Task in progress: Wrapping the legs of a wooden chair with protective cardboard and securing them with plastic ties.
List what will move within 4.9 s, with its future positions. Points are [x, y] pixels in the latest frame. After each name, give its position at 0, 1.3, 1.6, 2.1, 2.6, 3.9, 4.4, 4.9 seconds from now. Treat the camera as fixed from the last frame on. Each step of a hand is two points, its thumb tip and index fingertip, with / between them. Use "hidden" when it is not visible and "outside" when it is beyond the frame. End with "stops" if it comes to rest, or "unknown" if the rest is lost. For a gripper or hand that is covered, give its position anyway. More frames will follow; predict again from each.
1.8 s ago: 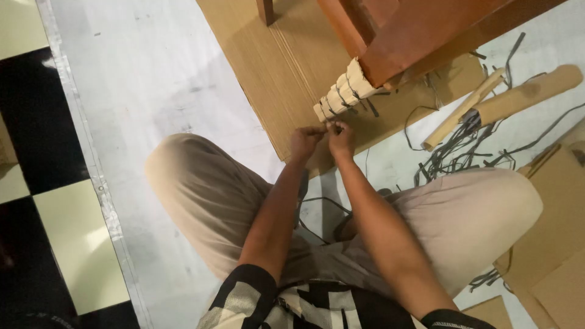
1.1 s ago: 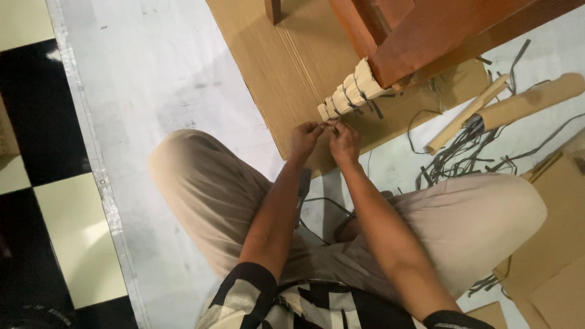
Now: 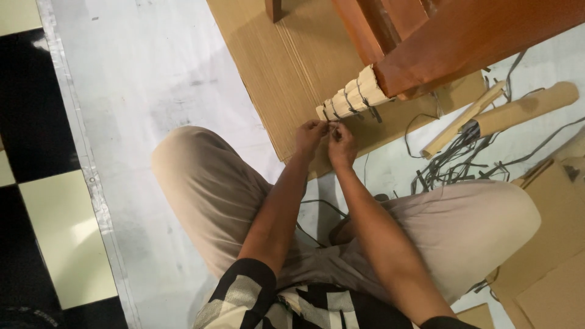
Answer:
left hand: [325, 122]/[325, 124] [325, 128]/[323, 123] [323, 125]/[322, 122] [320, 121]/[320, 119] [323, 123]/[319, 120] [327, 124]/[326, 124] [325, 135]/[324, 134] [325, 139]/[324, 137]
right hand: [330, 130]/[330, 125] [330, 129]/[327, 126] [330, 129]/[332, 127] [333, 129]/[334, 128] [332, 130]/[335, 132] [328, 141]/[331, 133] [331, 143]/[332, 141] [333, 144]/[332, 144]

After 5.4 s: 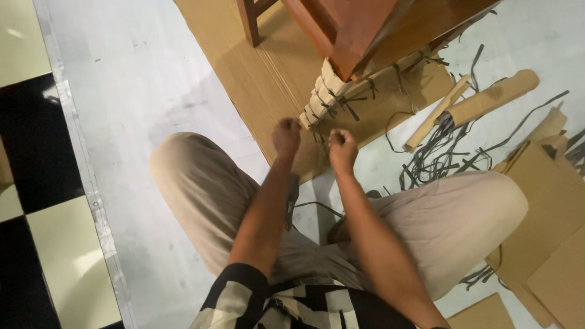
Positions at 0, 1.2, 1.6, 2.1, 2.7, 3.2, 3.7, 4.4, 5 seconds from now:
thin plastic tie string: [315, 132] [324, 145] [322, 158] [325, 146] [325, 148] [324, 150] [324, 151] [321, 151] [324, 157]
black plastic strap: [314, 203] [314, 203] [314, 203] [314, 203] [314, 203] [314, 203] [314, 203] [304, 200] [320, 179]
left hand: [296, 123]/[297, 125] [316, 137]/[313, 131] [321, 143]/[319, 140] [327, 145]/[325, 140] [326, 148]/[327, 145] [324, 152]/[325, 148] [323, 153]/[325, 150] [320, 152]/[321, 148] [326, 154]/[326, 154]
right hand: [333, 133]/[332, 134] [334, 153]/[333, 153] [334, 162]/[332, 162] [336, 164]/[332, 164] [349, 167]/[347, 166] [355, 183]/[358, 177] [350, 178]/[349, 176] [312, 188]/[314, 192] [348, 160]/[348, 161]

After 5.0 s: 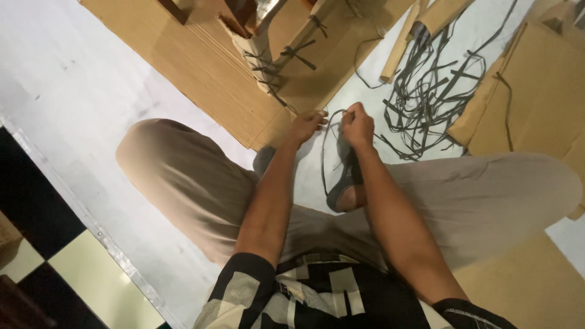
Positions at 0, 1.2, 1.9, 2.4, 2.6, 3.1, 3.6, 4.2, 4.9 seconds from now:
thin plastic tie string: [323, 118] [327, 130] [351, 109] [362, 105] [353, 103] [344, 98] [294, 94] [277, 90] [273, 92]
black plastic strap: [324, 142] [337, 112] [350, 94] [303, 91] stops
left hand: [323, 114]/[324, 113] [327, 130]/[327, 131] [354, 113]/[352, 104] [360, 102]/[361, 108] [351, 95]/[351, 99] [324, 96]/[324, 98] [260, 101]/[259, 103] [266, 80]/[264, 70] [278, 75]/[274, 66]
right hand: [348, 113]/[349, 114] [356, 125]/[354, 129] [394, 105]/[396, 109] [379, 91]/[373, 92] [361, 103]/[355, 106] [363, 105]/[367, 113] [331, 77]/[329, 84] [311, 85]/[314, 92] [291, 83]/[288, 88]

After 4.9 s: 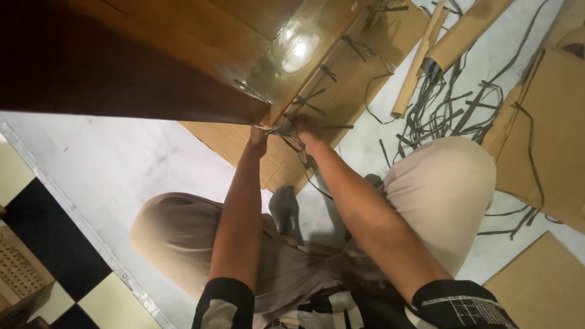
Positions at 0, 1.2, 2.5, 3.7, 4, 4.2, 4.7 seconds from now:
thin plastic tie string: [278, 131] [278, 131] [286, 140] [274, 138] [279, 137] [276, 138] [273, 139]
left hand: [280, 117]/[277, 108] [269, 129]/[264, 128] [275, 142]/[276, 141] [281, 145]/[281, 144] [277, 147]/[280, 145] [276, 150]/[276, 144] [274, 142]/[273, 142]
right hand: [295, 120]/[293, 124] [285, 133]/[296, 131] [300, 135]/[303, 141] [271, 138]/[277, 136] [278, 135]/[284, 133] [276, 139]/[279, 138] [277, 144]/[272, 141]

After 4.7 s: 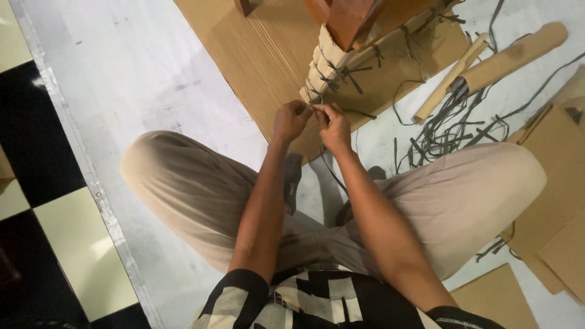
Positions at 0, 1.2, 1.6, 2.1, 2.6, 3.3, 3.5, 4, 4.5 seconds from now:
left hand: [311, 110]/[307, 112] [312, 111]/[314, 107] [308, 112]/[308, 108] [297, 102]/[295, 101] [292, 100]/[291, 99] [300, 109]/[308, 106] [303, 108]/[307, 106] [308, 101]/[310, 105] [310, 98]/[310, 104]
right hand: [317, 112]/[313, 108] [317, 112]/[315, 109] [318, 114]/[316, 108] [332, 102]/[333, 101] [329, 107]/[330, 106] [313, 107]/[308, 102] [314, 108]/[311, 103] [316, 107]/[313, 103] [316, 105]/[320, 106]

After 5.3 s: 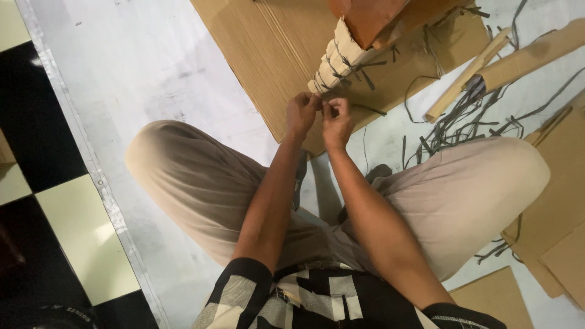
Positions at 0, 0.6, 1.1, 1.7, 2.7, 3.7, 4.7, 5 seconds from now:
left hand: [319, 95]/[319, 101] [318, 96]/[318, 102] [319, 96]/[319, 102] [319, 106]/[320, 97] [313, 94]/[315, 92] [308, 78]/[309, 75] outside outside
right hand: [324, 103]/[329, 104] [324, 103]/[327, 101] [325, 104]/[324, 100] [325, 104]/[324, 100] [328, 105]/[330, 101] [338, 108]/[345, 102] outside [380, 9]/outside

